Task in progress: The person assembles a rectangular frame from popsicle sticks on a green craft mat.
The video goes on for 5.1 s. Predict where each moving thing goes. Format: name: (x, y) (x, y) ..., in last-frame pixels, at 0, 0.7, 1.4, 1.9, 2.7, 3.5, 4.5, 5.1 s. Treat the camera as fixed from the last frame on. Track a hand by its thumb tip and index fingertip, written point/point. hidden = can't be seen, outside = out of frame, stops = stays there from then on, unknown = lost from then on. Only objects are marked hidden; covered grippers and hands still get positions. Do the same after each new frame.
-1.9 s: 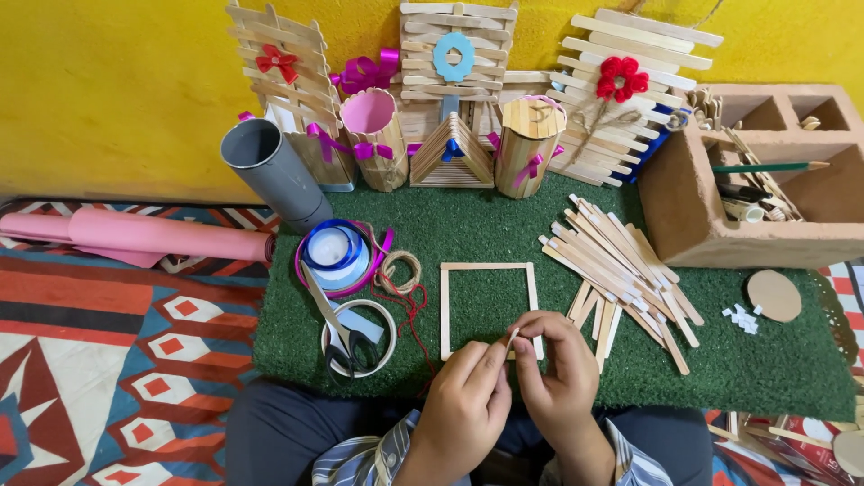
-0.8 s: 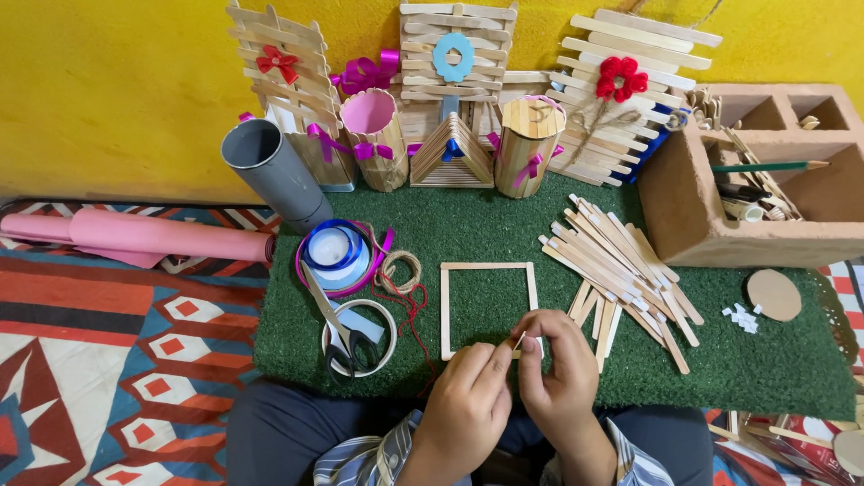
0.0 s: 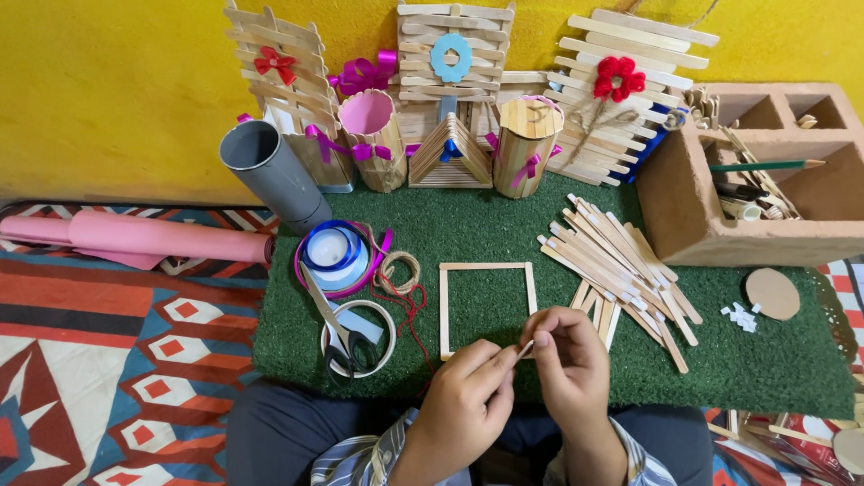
wooden popsicle stick with taped ends: (524, 351) (519, 327) stops
left hand: (507, 378)/(525, 350) (504, 361)/(514, 334) stops
right hand: (537, 336)/(540, 328) (525, 324)/(537, 309) (527, 321)/(541, 305) (527, 322)/(536, 308) (524, 324)/(527, 315) (525, 324)/(528, 315) (525, 324)/(528, 318) (527, 326)/(536, 312)

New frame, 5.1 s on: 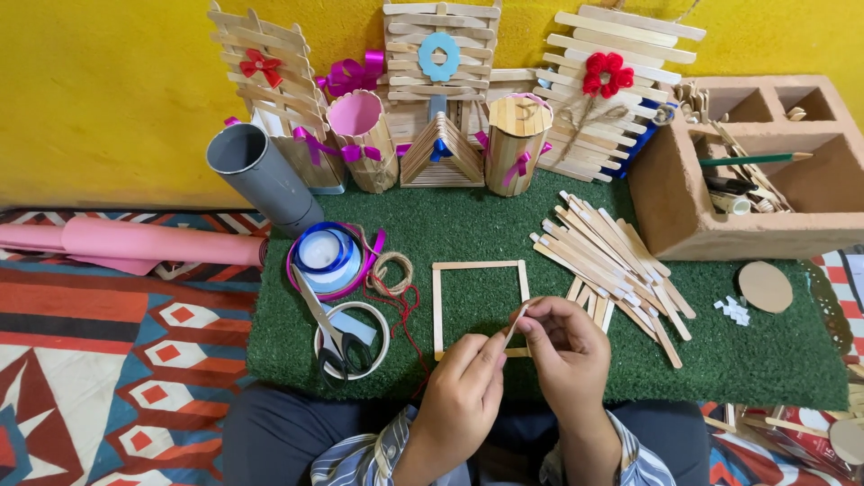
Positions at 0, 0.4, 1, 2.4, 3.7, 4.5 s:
wooden popsicle stick with taped ends: (514, 325) (514, 326) (514, 325) (412, 313) (432, 337) (441, 361)
left hand: (501, 363)/(511, 331) (499, 363)/(510, 331) (498, 364)/(508, 332) (414, 320)/(416, 310) (472, 340)/(474, 332) (476, 347)/(470, 347)
right hand: (520, 324)/(529, 311) (519, 326)/(537, 309) (519, 326)/(526, 315) (755, 326)/(758, 313) (485, 347)/(488, 336) (484, 345)/(486, 337)

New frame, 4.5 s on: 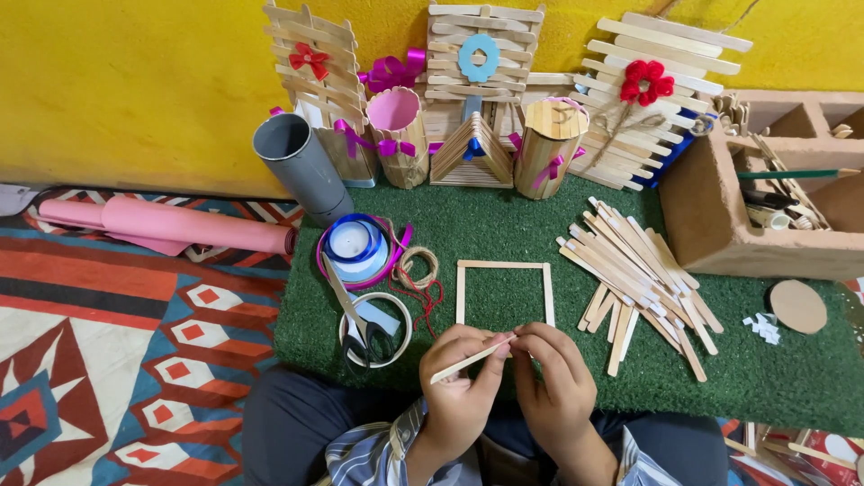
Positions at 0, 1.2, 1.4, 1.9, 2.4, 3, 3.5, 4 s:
wooden popsicle stick with taped ends: (471, 360) (469, 353) (471, 355) (465, 337) (468, 343) (462, 340) (463, 338) (473, 357)

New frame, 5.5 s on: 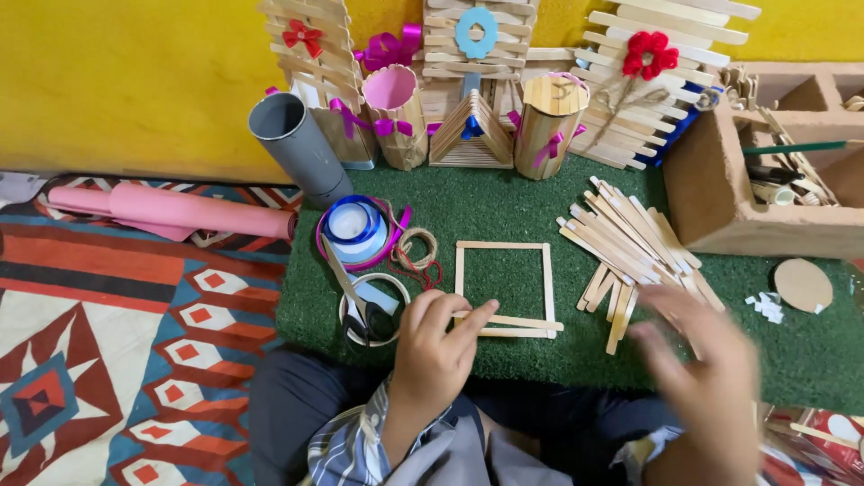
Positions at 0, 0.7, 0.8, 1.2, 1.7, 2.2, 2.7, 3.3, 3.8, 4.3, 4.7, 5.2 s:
left hand: (473, 327)/(494, 304) (466, 350)/(468, 313) (465, 349)/(468, 316) (460, 340)/(466, 325) (461, 337)/(467, 328) (463, 337)/(467, 328) (464, 337)/(468, 326) (450, 339)/(465, 322) (457, 337)/(468, 328) stops
right hand: (632, 334)/(643, 299) (556, 340)/(553, 324) (553, 339)/(552, 324) (548, 346)/(543, 331) (546, 346)/(540, 332) (554, 348)/(545, 333) (556, 350)/(546, 337) (556, 347)/(548, 336) (556, 347)/(547, 338) (557, 347)/(549, 329) (563, 353)/(550, 337) (552, 347)/(553, 339)

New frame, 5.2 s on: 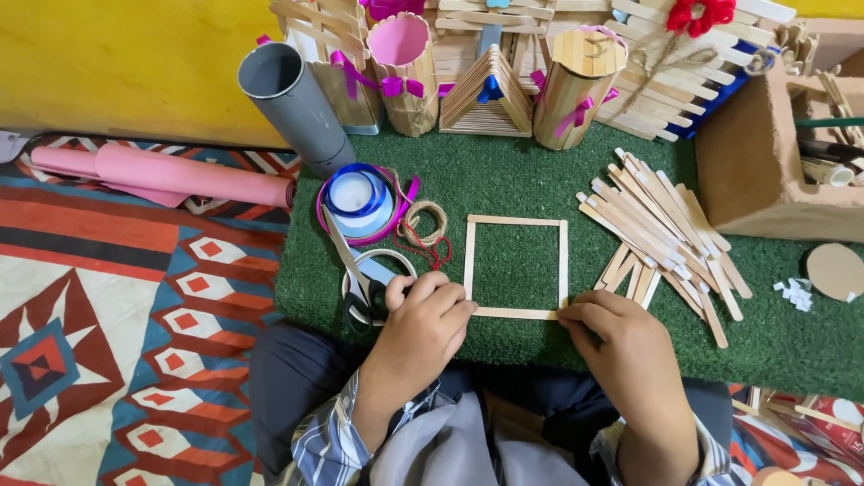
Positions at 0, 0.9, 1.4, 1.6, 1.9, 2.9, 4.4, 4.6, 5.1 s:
left hand: (466, 321)/(477, 307) (469, 320)/(475, 307) (474, 326)/(485, 298) (473, 325)/(482, 299) (476, 321)/(482, 302) (477, 324)/(482, 314) (485, 321)/(488, 311) (484, 316)/(487, 310) (483, 323)/(489, 304)
right hand: (565, 327)/(566, 320) (587, 343)/(562, 322) (589, 345)/(564, 320) (584, 339)/(562, 315) (584, 341)/(564, 314) (650, 305)/(648, 277) (550, 323)/(545, 311) stops

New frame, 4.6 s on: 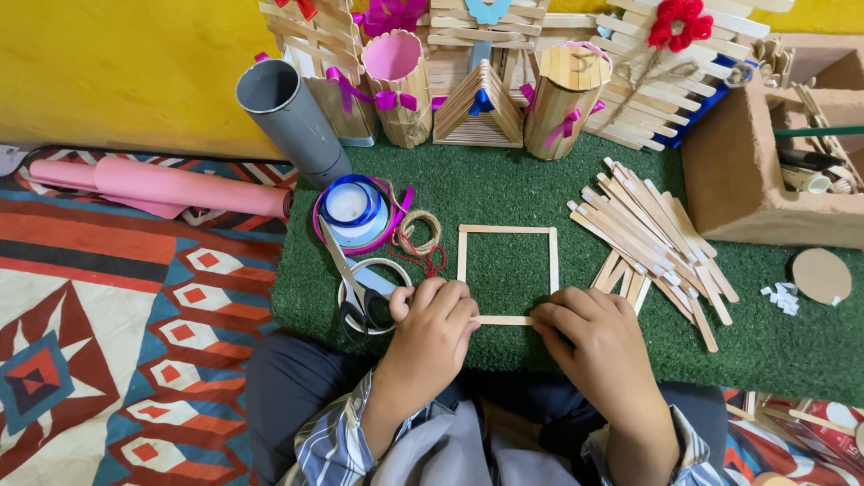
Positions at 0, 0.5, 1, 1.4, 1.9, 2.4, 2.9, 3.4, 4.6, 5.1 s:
wooden popsicle stick with taped ends: hidden hidden hidden hidden hidden hidden hidden (689, 282) (534, 303) (533, 303)
left hand: (476, 321)/(478, 315) (475, 329)/(480, 309) (465, 325)/(471, 319) (466, 328)/(483, 310) (481, 322)/(486, 314) (483, 321)/(490, 317) (483, 327)/(493, 317) (482, 336)/(494, 320) (515, 342)/(531, 304) (515, 343)/(530, 301)
right hand: (539, 328)/(536, 316) (537, 327)/(535, 316) (559, 335)/(555, 323) (560, 336)/(549, 319) (546, 333)/(540, 317) (542, 325)/(542, 317) (651, 266)/(657, 262) (685, 274)/(691, 271) (531, 322)/(542, 304) (529, 318)/(541, 303)

